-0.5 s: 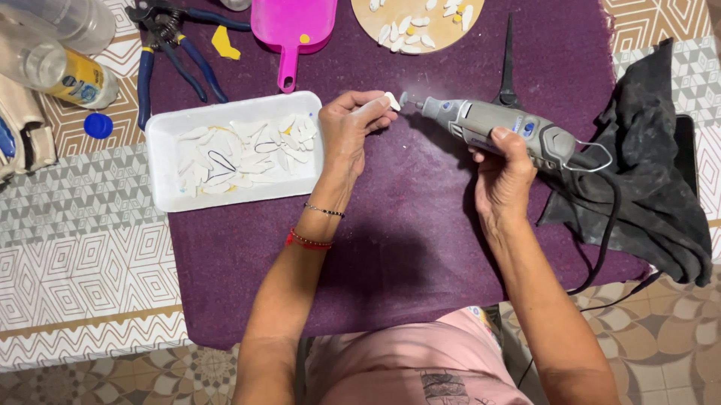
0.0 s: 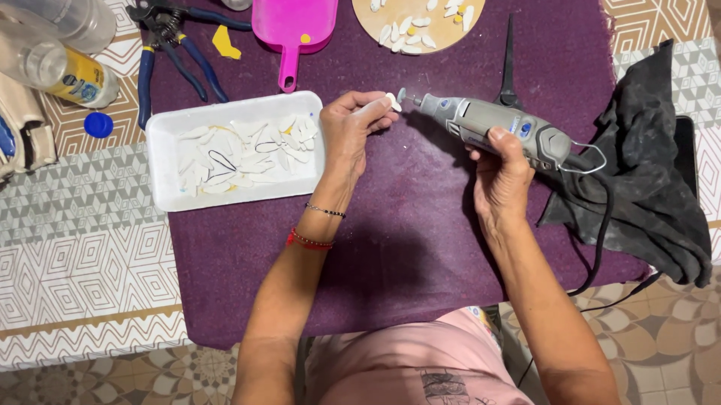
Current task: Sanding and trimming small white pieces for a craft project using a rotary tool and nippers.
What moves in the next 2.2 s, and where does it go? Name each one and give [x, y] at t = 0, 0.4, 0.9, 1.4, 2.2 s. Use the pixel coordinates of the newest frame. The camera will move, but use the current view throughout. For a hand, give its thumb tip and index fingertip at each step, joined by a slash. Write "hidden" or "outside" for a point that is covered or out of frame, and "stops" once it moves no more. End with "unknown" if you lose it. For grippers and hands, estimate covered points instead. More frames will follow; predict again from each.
right hand: [492, 130]/[494, 132] [496, 127]/[497, 128] [498, 131]/[499, 129] [500, 130]/[499, 127] [507, 134]/[506, 126]

